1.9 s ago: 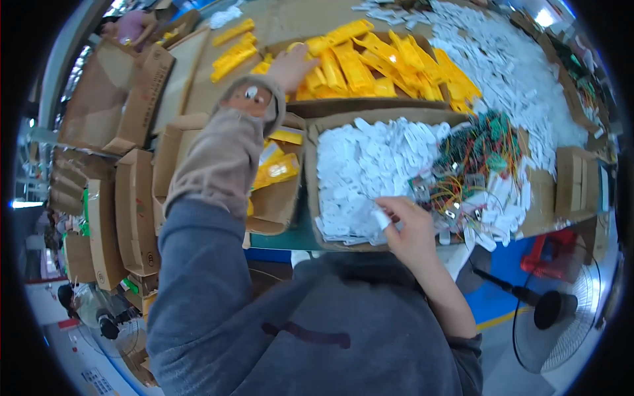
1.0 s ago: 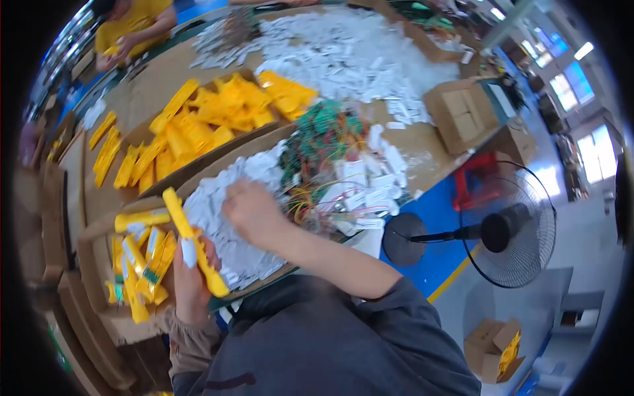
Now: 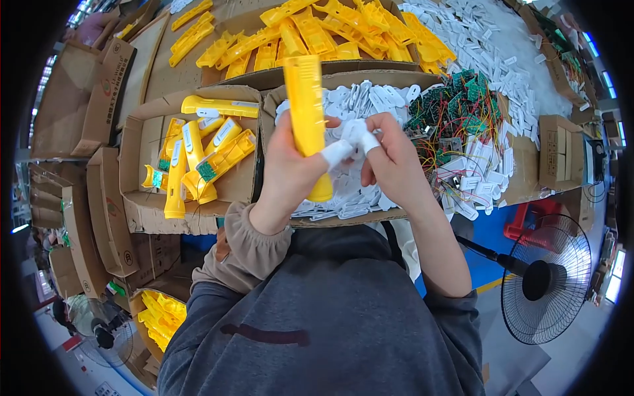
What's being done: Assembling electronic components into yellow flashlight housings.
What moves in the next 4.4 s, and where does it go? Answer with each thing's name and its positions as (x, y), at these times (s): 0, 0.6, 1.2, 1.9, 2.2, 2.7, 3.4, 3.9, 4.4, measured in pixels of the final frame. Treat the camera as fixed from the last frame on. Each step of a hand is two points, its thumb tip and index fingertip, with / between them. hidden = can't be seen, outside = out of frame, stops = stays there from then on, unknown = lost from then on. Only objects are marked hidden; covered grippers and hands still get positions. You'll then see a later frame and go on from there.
yellow flashlight housing: (308, 129) (324, 143) (321, 149) (300, 161) (254, 141) (259, 145) (270, 133) (273, 115) (294, 105)
white plastic switch cover: (354, 134) (337, 162) (339, 173) (309, 178) (279, 162) (274, 161) (289, 144) (263, 137) (275, 125)
green circuit board with wires: hidden hidden hidden (422, 142) (384, 113) (332, 147) (333, 147) (309, 161) (297, 141)
left hand: (336, 131)/(316, 108) (325, 127)/(345, 131) (315, 127)/(346, 138) (335, 192)/(322, 150) (318, 159)/(288, 122) (306, 165)/(290, 125) (318, 144)/(294, 119) (250, 114)/(290, 102) (267, 128)/(303, 109)
right hand: (365, 144)/(361, 136) (343, 154)/(340, 160) (343, 166)/(345, 176) (411, 140)/(410, 130) (385, 128)/(379, 108) (343, 159)/(327, 150) (354, 158)/(335, 134) (324, 178)/(316, 146) (333, 143)/(303, 128)

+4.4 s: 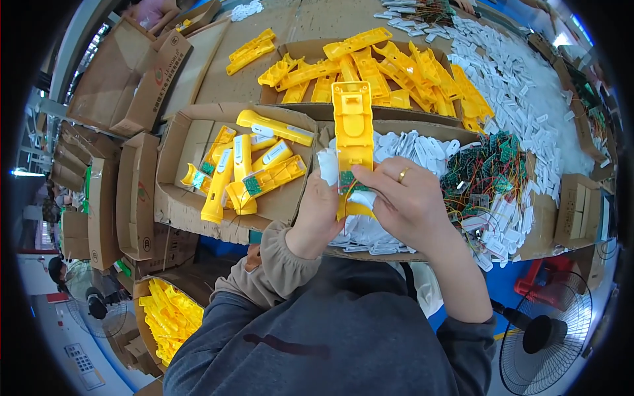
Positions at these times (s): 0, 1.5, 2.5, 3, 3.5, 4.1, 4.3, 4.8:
yellow flashlight housing: (354, 148) (388, 153) (337, 131) (375, 172) (369, 190) (320, 219) (219, 148) (213, 142)
white plastic switch cover: (334, 163) (358, 179) (318, 161) (365, 202) (349, 219) (286, 244) (205, 158) hidden
green circuit board with wires: (352, 181) (367, 190) (335, 169) hidden hidden hidden (213, 167) hidden
left hand: (328, 165)/(359, 153) (362, 198)/(369, 157) (325, 146)/(342, 140) (355, 217)/(360, 178) (351, 230)/(350, 195) (308, 261)/(310, 220) (207, 171)/(209, 143) (261, 78)/(291, 65)
right hand: (381, 189)/(360, 172) (375, 199)/(372, 168) (442, 227)/(446, 199) (413, 165)/(412, 153) (404, 173)/(397, 142) (355, 199)/(330, 190) (397, 200)/(392, 179) (386, 197)/(371, 186)

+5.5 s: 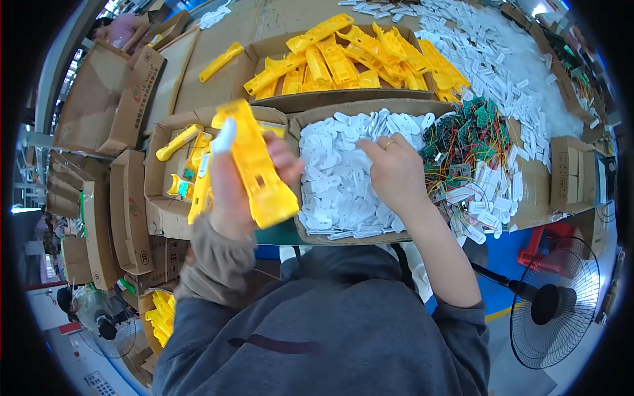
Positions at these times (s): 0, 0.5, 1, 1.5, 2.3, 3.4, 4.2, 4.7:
yellow flashlight housing: (255, 163) (344, 163) (362, 176) (343, 165) (305, 160) (338, 151) (350, 147) (330, 141)
white plastic switch cover: hidden (356, 199) (356, 207) (322, 178) (312, 183) (322, 164) (337, 166) (333, 164)
green circuit board with wires: hidden hidden hidden (414, 198) (358, 168) (339, 179) (349, 177) (362, 156)
left hand: (233, 123)/(268, 134) (351, 169)/(329, 124) (350, 170)/(348, 139) (342, 176)/(334, 150) (342, 188)/(318, 146) (318, 155)/(347, 146) (329, 149)/(358, 149) (318, 152)/(340, 152)
right hand: (381, 161)/(366, 146) (348, 204)/(341, 199) (358, 198)/(360, 195) (426, 213)/(423, 198) (365, 179)/(362, 156) (366, 189)/(343, 171) (371, 190)/(352, 168) (353, 181)/(348, 165)

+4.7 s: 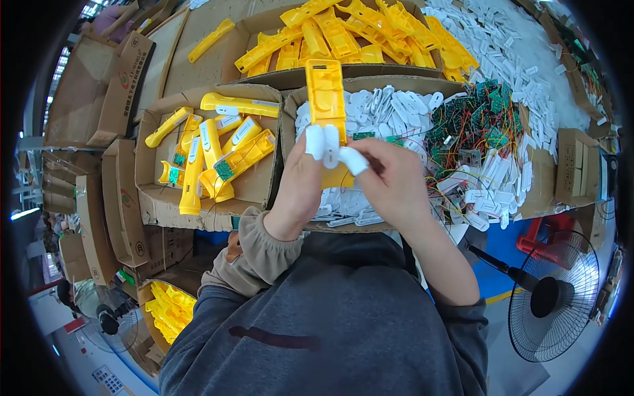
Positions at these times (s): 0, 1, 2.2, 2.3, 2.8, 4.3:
yellow flashlight housing: (329, 123) (250, 121) (306, 99) (312, 106) (333, 117) (372, 133)
white plastic switch cover: (331, 147) (248, 148) (294, 147) (295, 148) (306, 143) (336, 161)
green circuit board with wires: (364, 138) (308, 144) (347, 143) (352, 154) (348, 172) (355, 179)
left hand: (315, 133)/(339, 133) (250, 139)/(267, 129) (337, 151)/(326, 127) (337, 155)/(326, 128) (295, 122)/(344, 120) (344, 181)/(349, 130)
right hand: (354, 165)/(348, 147) (417, 143)/(402, 118) (388, 168)/(370, 138) (384, 170)/(363, 142) (359, 196)/(354, 165) (356, 186)/(355, 152)

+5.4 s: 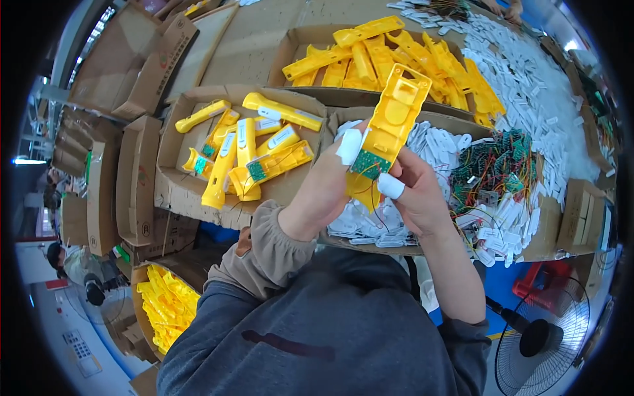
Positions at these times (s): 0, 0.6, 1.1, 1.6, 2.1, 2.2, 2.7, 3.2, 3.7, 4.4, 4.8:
yellow flashlight housing: (388, 134) (314, 109) (361, 155) (390, 188) (398, 209) (392, 210) (283, 170) (216, 147) stops
white plastic switch cover: (358, 148) (304, 146) (348, 189) (377, 208) (375, 230) (366, 232) hidden hidden hidden hidden hidden
green circuit board with wires: (369, 164) hidden hidden hidden hidden hidden hidden (225, 152) stops
yellow flashlight housing: (315, 62) (315, 62) (315, 62) (315, 62) (315, 62) (315, 62) (315, 62) (334, 58) (305, 106) (319, 173) (338, 171)
left hand: (348, 129)/(385, 134) (321, 162)/(307, 120) (363, 200)/(361, 153) (373, 230)/(384, 182) (382, 248)/(394, 208) (377, 245)/(386, 209) (276, 131)/(253, 97) (327, 63)/(315, 63) (319, 114)/(310, 61) (333, 183)/(329, 155) (350, 175)/(350, 154)
right hand: (377, 177)/(374, 147) (397, 216)/(392, 197) (451, 156)/(442, 130) (433, 156)/(435, 145) (445, 175)/(419, 161) (441, 178)/(412, 161) (399, 210)/(394, 199) (380, 229)/(365, 214) (389, 221)/(378, 201) (374, 179)/(365, 170) (388, 202)/(381, 189)

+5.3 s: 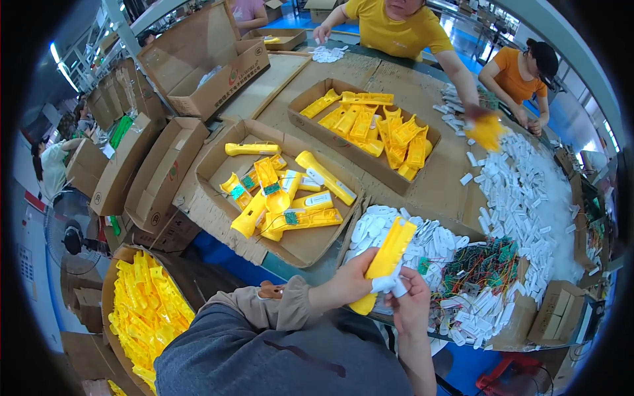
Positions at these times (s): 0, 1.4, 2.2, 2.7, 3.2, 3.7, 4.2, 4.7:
yellow flashlight housing: (383, 265) (390, 275) (359, 255) (367, 250) (357, 238) (351, 242) (355, 239) (360, 226)
white plastic switch cover: (395, 274) (384, 302) (359, 271) (369, 271) (362, 258) (356, 252) (357, 256) (357, 238)
green circuit board with wires: hidden hidden hidden (485, 247) (385, 267) (384, 265) (380, 272) (394, 271)
left hand: (393, 281)/(394, 257) (390, 302)/(394, 269) (372, 287)/(372, 256) (385, 282)/(380, 250) (378, 269)/(368, 238) (372, 265)/(368, 243) (373, 268)/(367, 240) (366, 234)/(374, 231)
right hand: (393, 280)/(396, 268) (384, 299)/(387, 296) (492, 257)/(489, 238) (492, 252)/(494, 241) (391, 282)/(383, 256) (398, 281)/(387, 257) (392, 285)/(386, 264) (391, 282)/(404, 267)

